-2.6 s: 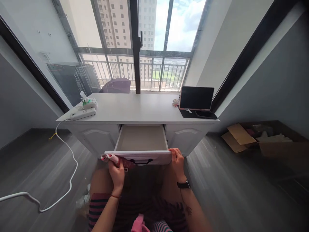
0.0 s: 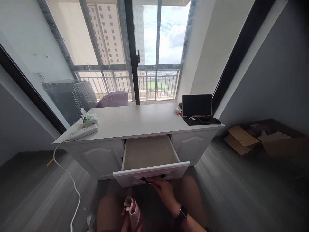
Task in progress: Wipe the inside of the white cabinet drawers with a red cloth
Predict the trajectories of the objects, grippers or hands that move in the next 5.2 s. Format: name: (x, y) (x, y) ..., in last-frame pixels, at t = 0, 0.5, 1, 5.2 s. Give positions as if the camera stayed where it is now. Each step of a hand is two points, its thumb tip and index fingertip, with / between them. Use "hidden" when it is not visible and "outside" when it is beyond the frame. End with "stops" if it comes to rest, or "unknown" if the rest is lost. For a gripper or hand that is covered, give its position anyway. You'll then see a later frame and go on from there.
red cloth: hidden (141, 206) (138, 208) (164, 170)
white drawer with black handle: (150, 162) (149, 148) (148, 144) (149, 144)
white drawer with black handle: hidden (146, 159) (146, 159) (154, 174)
right hand: (152, 183)/(147, 180) (148, 153)/(146, 154) (148, 145)/(148, 148) (160, 208)/(153, 206)

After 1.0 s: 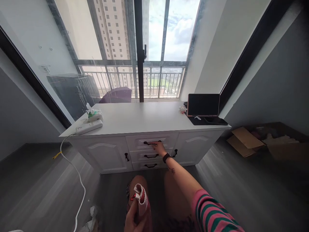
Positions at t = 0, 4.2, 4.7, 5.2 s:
red cloth: (142, 203) (166, 168) (149, 155) hidden
white drawer with black handle: (151, 155) (156, 171) stops
left hand: (146, 211)/(142, 196) (166, 176)/(168, 168) (152, 155)/(151, 152) unknown
right hand: (151, 142)/(151, 145) (162, 204)/(155, 201) (162, 202)/(156, 200) (163, 199)/(158, 196)

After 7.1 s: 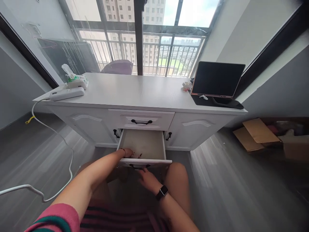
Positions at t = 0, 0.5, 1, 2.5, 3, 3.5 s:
red cloth: (136, 155) (110, 152) (122, 180) (152, 170) (116, 168) (151, 168)
left hand: (132, 159)/(133, 159) (108, 164)/(111, 156) (121, 179)/(122, 173) (150, 168)/(150, 163) (122, 166)/(117, 164) (153, 168)/(148, 164)
right hand: (141, 180)/(138, 172) (161, 160)/(160, 158) (168, 158)/(169, 160) (166, 158)/(165, 161) stops

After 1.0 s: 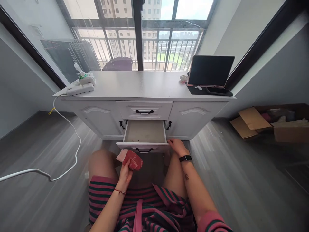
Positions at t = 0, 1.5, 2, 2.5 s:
red cloth: (130, 159) (155, 152) (125, 151) (154, 149)
left hand: (130, 158)/(130, 154) (154, 151)/(153, 147) (130, 149)/(125, 148) (156, 149)/(152, 146)

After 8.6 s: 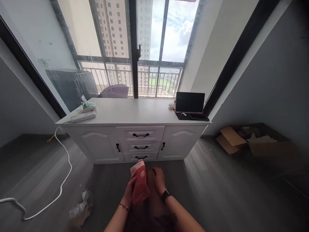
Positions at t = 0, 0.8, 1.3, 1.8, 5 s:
red cloth: (140, 182) (118, 184) (123, 182) (132, 151) hidden
white drawer with black handle: (141, 134) (140, 134) (141, 138) (144, 143) (142, 148)
left hand: (139, 178)/(139, 176) (117, 184)/(118, 186) (122, 180)/(122, 183) (131, 150)/(129, 147) unknown
right hand: (153, 172)/(150, 171) (142, 141)/(141, 136) (142, 151)/(139, 144) (141, 167)/(138, 158) (141, 172)/(139, 165)

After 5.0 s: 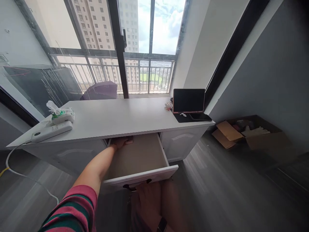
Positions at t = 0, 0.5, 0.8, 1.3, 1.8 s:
red cloth: hidden (123, 162) (120, 163) (113, 167) hidden
white drawer with black handle: (138, 164) (137, 164) (137, 168) (136, 173) (135, 169)
right hand: (138, 198)/(135, 189) (140, 201)/(135, 189) (140, 205)/(135, 191) (142, 206)/(136, 193) (139, 202)/(136, 190)

